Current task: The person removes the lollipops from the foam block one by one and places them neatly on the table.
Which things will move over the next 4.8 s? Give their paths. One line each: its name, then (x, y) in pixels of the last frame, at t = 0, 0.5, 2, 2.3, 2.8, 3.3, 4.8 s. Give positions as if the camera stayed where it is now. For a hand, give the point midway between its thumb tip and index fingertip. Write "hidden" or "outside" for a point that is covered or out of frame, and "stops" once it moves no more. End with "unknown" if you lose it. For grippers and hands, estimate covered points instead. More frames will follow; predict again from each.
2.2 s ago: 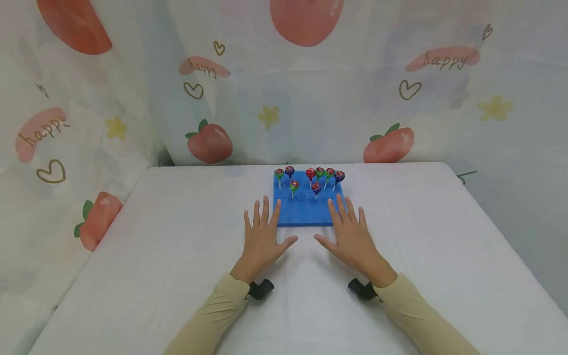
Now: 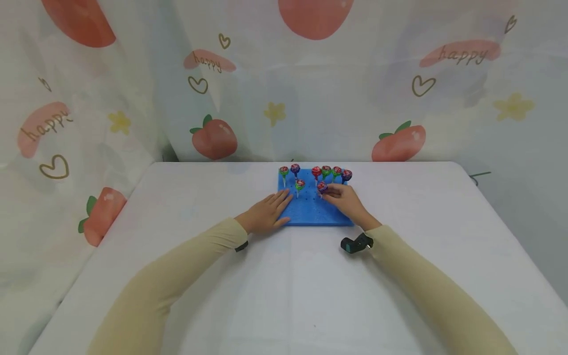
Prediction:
purple lollipop: (322, 187) (322, 188) (355, 178) (376, 174) (384, 186) (377, 192) (374, 196)
right hand: (332, 192) (331, 194) (362, 188) (385, 184) (395, 196) (389, 202) (386, 206)

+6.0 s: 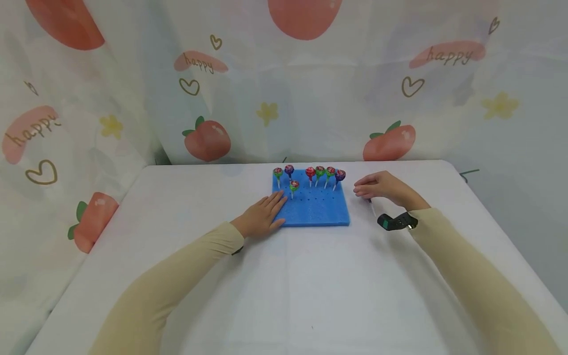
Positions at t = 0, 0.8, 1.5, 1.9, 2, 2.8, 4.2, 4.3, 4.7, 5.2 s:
purple lollipop: (340, 176) (340, 176) (340, 176) (340, 176) (341, 175) (341, 171) (366, 170) (372, 172) (388, 176) (387, 185)
right hand: (364, 189) (347, 183) (346, 181) (346, 180) (346, 180) (346, 178) (374, 180) (379, 182) (394, 188) (398, 195)

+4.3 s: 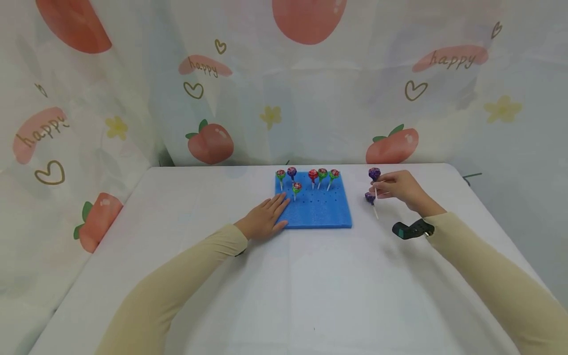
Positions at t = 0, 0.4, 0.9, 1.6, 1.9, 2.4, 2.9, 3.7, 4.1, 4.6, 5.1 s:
purple lollipop: (375, 175) (390, 180) (390, 188) (386, 196) stops
right hand: (381, 185) (397, 191) (401, 198) (398, 204) (398, 205) (398, 206) (397, 207) (398, 207) (398, 205) (401, 201) (370, 181)

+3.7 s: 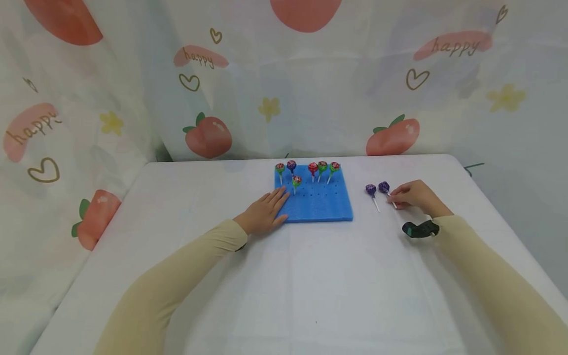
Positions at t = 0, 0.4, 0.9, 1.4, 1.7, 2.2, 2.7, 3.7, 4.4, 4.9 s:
right hand: (399, 199) (399, 198) (402, 194) (371, 173) (352, 177) (341, 173) (339, 177) (340, 174) (341, 171) (345, 170)

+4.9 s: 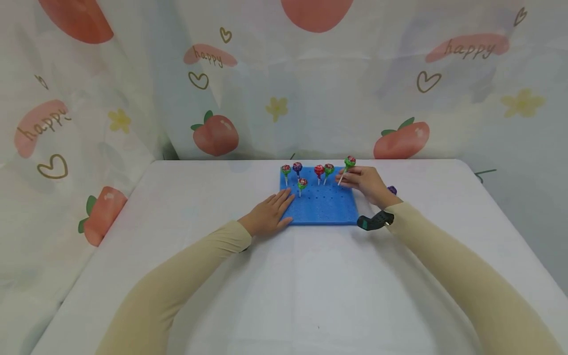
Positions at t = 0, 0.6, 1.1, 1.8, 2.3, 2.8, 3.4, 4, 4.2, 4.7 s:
green lollipop: (350, 163) (371, 157) (396, 159) (404, 170) (407, 183) (407, 189) stops
right hand: (351, 173) (373, 170) (399, 172) (410, 182) (418, 194) (419, 200) (416, 202) (416, 201) (417, 202) (422, 194)

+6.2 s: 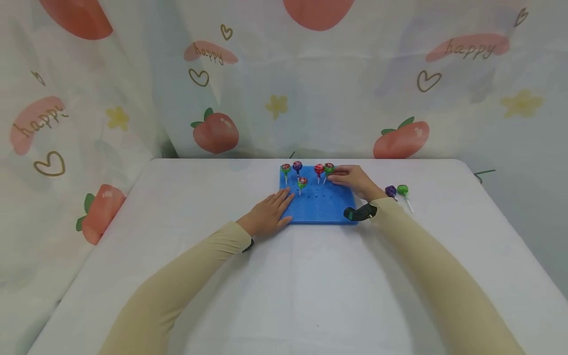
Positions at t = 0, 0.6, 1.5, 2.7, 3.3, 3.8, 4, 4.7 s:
green lollipop: (329, 170) (329, 169) (335, 168) (338, 165) (351, 157) (382, 147) (400, 149) (423, 170)
right hand: (340, 174) (335, 178) (337, 177) (342, 171) (354, 167) (385, 161) (404, 164) (430, 181)

